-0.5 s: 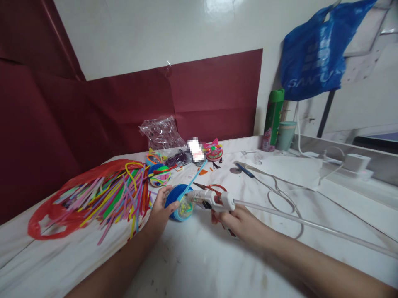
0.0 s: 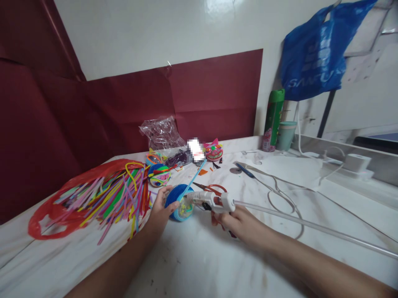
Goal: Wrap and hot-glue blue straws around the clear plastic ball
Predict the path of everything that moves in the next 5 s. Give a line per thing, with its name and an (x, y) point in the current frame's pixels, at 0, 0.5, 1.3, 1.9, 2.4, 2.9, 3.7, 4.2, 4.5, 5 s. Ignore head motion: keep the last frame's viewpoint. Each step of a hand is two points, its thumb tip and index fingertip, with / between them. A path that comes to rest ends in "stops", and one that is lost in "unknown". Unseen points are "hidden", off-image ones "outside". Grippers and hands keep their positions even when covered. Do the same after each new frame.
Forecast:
clear plastic ball wrapped in blue: (180, 203) (180, 203) (180, 203) (179, 203) (182, 208) stops
white hot glue gun: (211, 200) (214, 199) (211, 201) (234, 190) (235, 192) (237, 195) stops
light blue straw: (192, 181) (192, 181) (192, 181) (192, 181) (191, 192) (189, 204) (190, 207) (191, 207) (192, 206) (193, 210)
left hand: (177, 201)/(172, 188) (178, 201)/(172, 188) (178, 201)/(172, 188) (172, 199)/(169, 189) (180, 207)/(174, 190) (182, 210)/(176, 190) (185, 211)/(178, 193) (184, 212)/(178, 192) (186, 211)/(179, 192) (183, 210)/(176, 192)
right hand: (219, 216)/(216, 224) (220, 215)/(217, 223) (219, 215)/(216, 223) (239, 197)/(240, 196) (209, 198)/(202, 192) (196, 205)/(196, 207) (195, 210)/(196, 211) (196, 209)/(197, 211) (197, 209)/(198, 211) (196, 212)/(197, 211)

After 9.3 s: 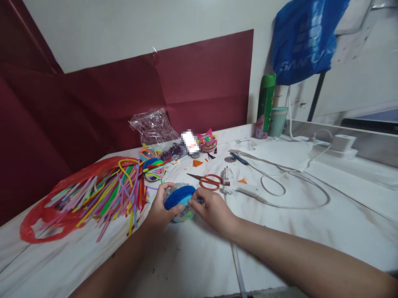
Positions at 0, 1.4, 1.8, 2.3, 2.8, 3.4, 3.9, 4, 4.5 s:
clear plastic ball wrapped in blue: (180, 203) (181, 203) (181, 203) (174, 195) (172, 196) (173, 196) stops
white hot glue gun: (232, 183) (232, 183) (232, 183) (232, 183) (229, 181) (202, 194) (199, 196) stops
light blue straw: (189, 199) (187, 201) (190, 195) (176, 179) stops
left hand: (182, 205)/(173, 186) (182, 205)/(176, 186) (182, 205)/(175, 185) (169, 191)/(165, 181) (166, 193)/(164, 182) (166, 194)/(164, 182) (171, 193)/(166, 182) stops
right hand: (191, 202)/(194, 204) (191, 202)/(191, 203) (193, 191)/(193, 189) (231, 167)/(230, 166) (241, 186)/(237, 185) (208, 206)/(202, 207) (207, 208)/(204, 212) stops

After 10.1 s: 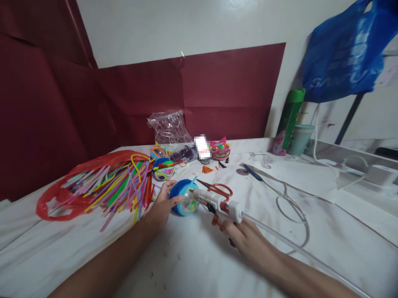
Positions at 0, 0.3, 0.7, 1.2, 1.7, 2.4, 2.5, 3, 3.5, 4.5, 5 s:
white hot glue gun: (216, 204) (215, 204) (213, 205) (215, 204) (215, 205) (217, 203) (217, 203) (218, 202) (219, 201) (219, 201) (228, 189)

